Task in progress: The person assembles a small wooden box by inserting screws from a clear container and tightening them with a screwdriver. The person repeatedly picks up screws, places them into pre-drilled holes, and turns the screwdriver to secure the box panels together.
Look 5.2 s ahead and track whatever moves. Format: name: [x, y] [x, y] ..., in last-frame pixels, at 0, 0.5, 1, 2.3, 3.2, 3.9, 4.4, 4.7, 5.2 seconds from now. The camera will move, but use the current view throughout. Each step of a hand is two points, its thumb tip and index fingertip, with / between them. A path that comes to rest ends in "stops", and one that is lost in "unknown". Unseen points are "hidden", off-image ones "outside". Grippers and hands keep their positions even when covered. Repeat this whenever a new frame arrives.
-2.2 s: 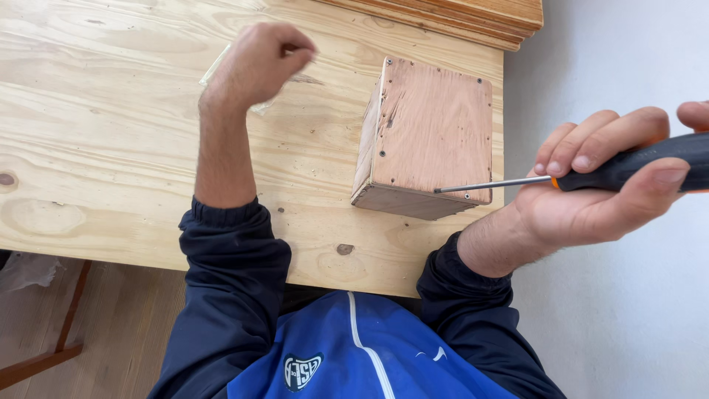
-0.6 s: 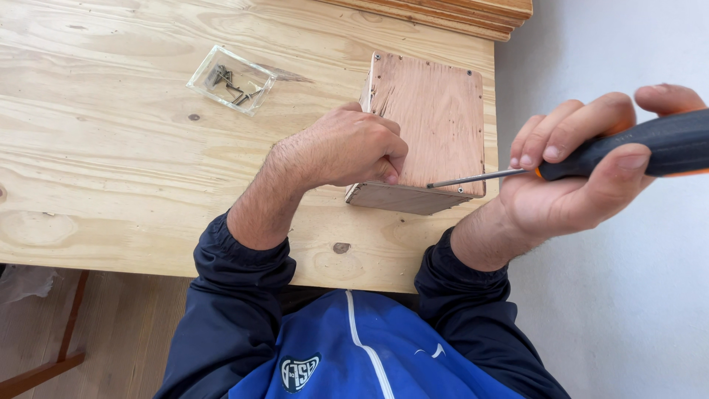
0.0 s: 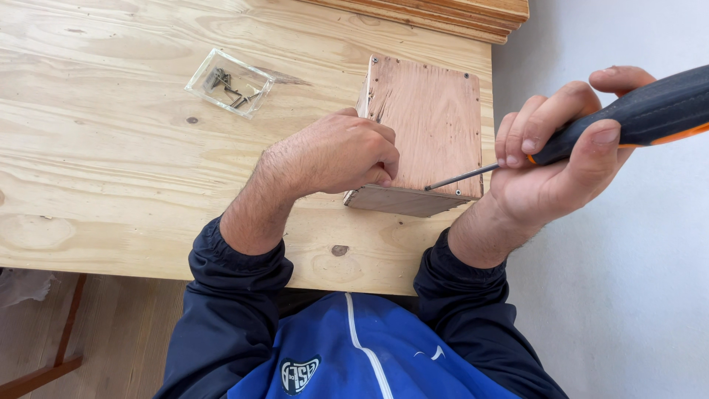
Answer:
black and orange screwdriver: [576, 140] [582, 158] [562, 144] [526, 81] [506, 70] [529, 83] [531, 84] [521, 89] [518, 84]
left hand: [385, 182]/[382, 182] [390, 177]/[392, 177] [393, 173]/[387, 178] [402, 182]/[384, 175] [397, 179]/[380, 176] [396, 180]/[383, 178] [391, 181]/[385, 181] stops
right hand: [608, 127]/[592, 88] [653, 156]/[629, 111] [615, 150]/[590, 99] [450, 142]/[491, 60] [475, 119]/[441, 88] [489, 122]/[452, 73] [446, 146]/[457, 121] [478, 136]/[436, 85] [443, 125]/[457, 102]

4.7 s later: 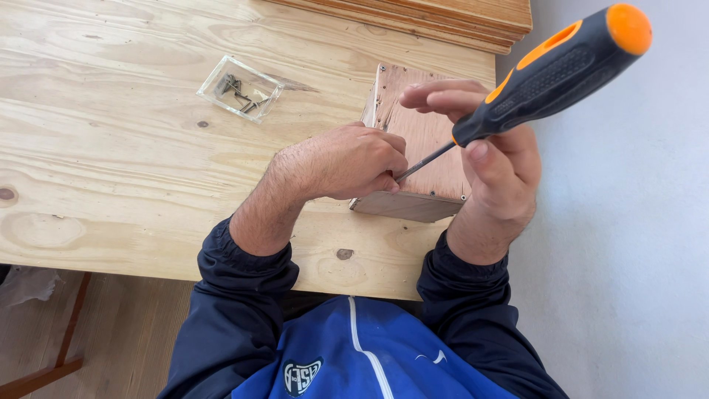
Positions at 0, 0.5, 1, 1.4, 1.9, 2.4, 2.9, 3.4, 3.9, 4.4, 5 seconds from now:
black and orange screwdriver: [523, 95] [520, 90] [519, 81] [466, 114] [498, 113] [509, 79] [539, 112] [520, 80] [506, 108] [507, 88] [523, 105]
right hand: [481, 140]/[441, 91] [448, 129]/[461, 107] [439, 134]/[456, 106] [459, 149]/[420, 127] [466, 154]/[451, 124] [452, 138]/[459, 108] [493, 148]/[460, 94] [439, 129]/[486, 54] [456, 156]/[450, 104] [451, 127]/[449, 116] [440, 140]/[446, 118]

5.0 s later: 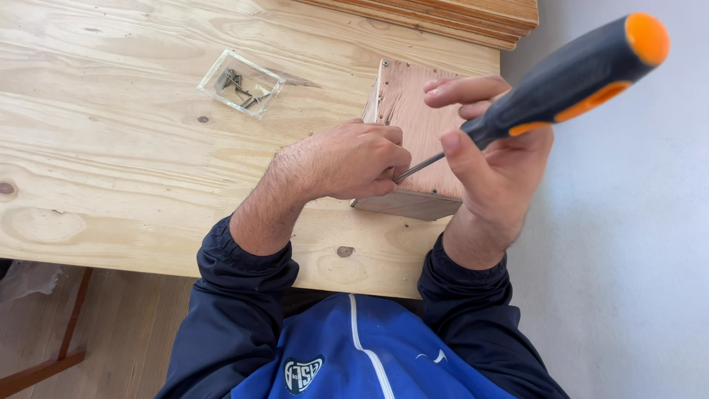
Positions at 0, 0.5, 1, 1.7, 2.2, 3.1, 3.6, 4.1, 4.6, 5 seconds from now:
black and orange screwdriver: [530, 102] [524, 105] [512, 92] [495, 99] [498, 72] [490, 82] [481, 72] [494, 83] [533, 64] [601, 74]
left hand: [387, 181]/[388, 182] [388, 180]/[388, 181] [387, 180]/[385, 180] [389, 181]/[392, 174] [395, 184]/[388, 174] [387, 182]/[388, 179] [389, 178]/[387, 173] [385, 168]/[382, 162] [283, 76]/[283, 63] [247, 92]/[253, 81]
right hand: [443, 138]/[450, 115] [479, 144]/[436, 119] [440, 151]/[437, 118] [442, 146]/[410, 138] [487, 116]/[436, 107] [467, 136]/[428, 108] [482, 116]/[413, 111] [467, 140]/[424, 111] [515, 105]/[471, 91] [622, 94]/[553, 80]

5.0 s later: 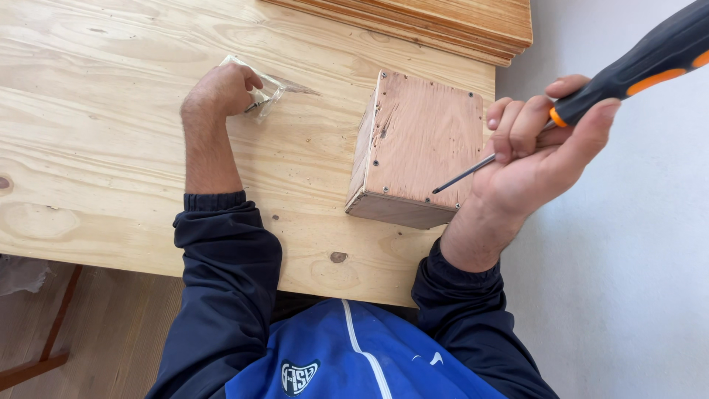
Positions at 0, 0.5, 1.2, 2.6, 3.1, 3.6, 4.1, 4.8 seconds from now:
black and orange screwdriver: [593, 95] [598, 97] [605, 96] [461, 82] [497, 51] [450, 58] [471, 52] [492, 54]
small wooden box: [419, 147] [419, 147] [419, 147] [392, 129] [391, 117] stops
small metal screw: hidden hidden hidden hidden [292, 69] [335, 106] [383, 146] hidden
left hand: [252, 99]/[258, 88] [241, 91]/[257, 91] [248, 95]/[260, 82] [334, 76]/[334, 66] [301, 56]/[301, 42] [359, 85]/[378, 59] [387, 140]/[411, 129] [391, 151]/[396, 150]
right hand: [611, 115]/[548, 99] [624, 112]/[559, 97] [635, 107]/[569, 93] [437, 90]/[452, 117] [485, 45]/[484, 68] [438, 61]/[441, 62] [451, 50]/[449, 67] [469, 44]/[465, 57]

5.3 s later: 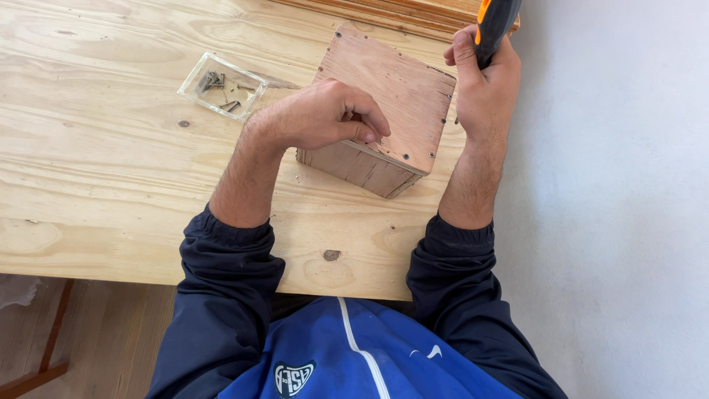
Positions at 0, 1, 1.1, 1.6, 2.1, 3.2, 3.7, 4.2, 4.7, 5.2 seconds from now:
left hand: [370, 136]/[384, 135] [373, 141]/[377, 144] [373, 140]/[378, 144] [376, 144]/[368, 139] [378, 146]/[367, 141] [374, 144]/[367, 141] [374, 144]/[369, 144] [369, 144]/[374, 147] [369, 141]/[373, 146] [372, 149]/[381, 139]

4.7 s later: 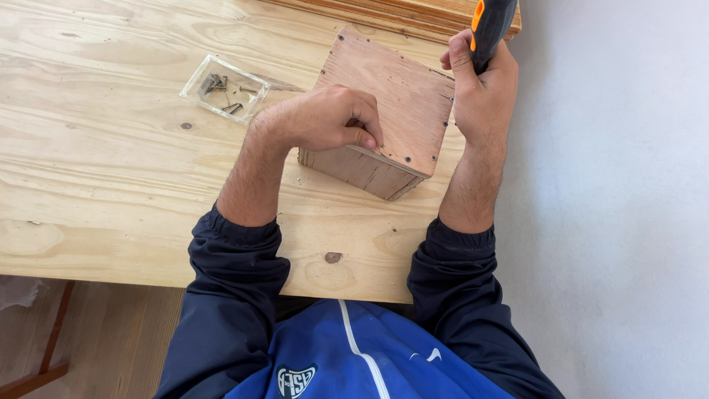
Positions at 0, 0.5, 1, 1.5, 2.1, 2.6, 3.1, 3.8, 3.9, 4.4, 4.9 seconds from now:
black and orange screwdriver: [485, 42] [485, 44] [484, 42] [484, 42] [483, 42] [516, 45] [573, 87] [545, 73] [544, 73] [515, 69] [534, 83]
small wooden box: [379, 113] [379, 113] [379, 113] [379, 113] [379, 113] [379, 113] [386, 125] [391, 130] stops
left hand: [370, 144]/[375, 149] [373, 152]/[382, 142] [377, 156]/[372, 143] [379, 157]/[369, 143] [373, 150]/[366, 144] [371, 144]/[369, 136] [326, 99]/[324, 77] [413, 162]/[419, 160] [413, 160]/[416, 161] [404, 156]/[410, 161] [404, 162]/[413, 167]
right hand: [458, 39]/[453, 54] [458, 39]/[452, 55] [456, 40]/[452, 55] [455, 40]/[451, 55] [455, 39]/[451, 54] [478, 37]/[470, 53] [600, 85]/[538, 83] [530, 84]/[496, 83] [526, 81]/[495, 83] [506, 96]/[488, 50] [467, 94]/[524, 60]

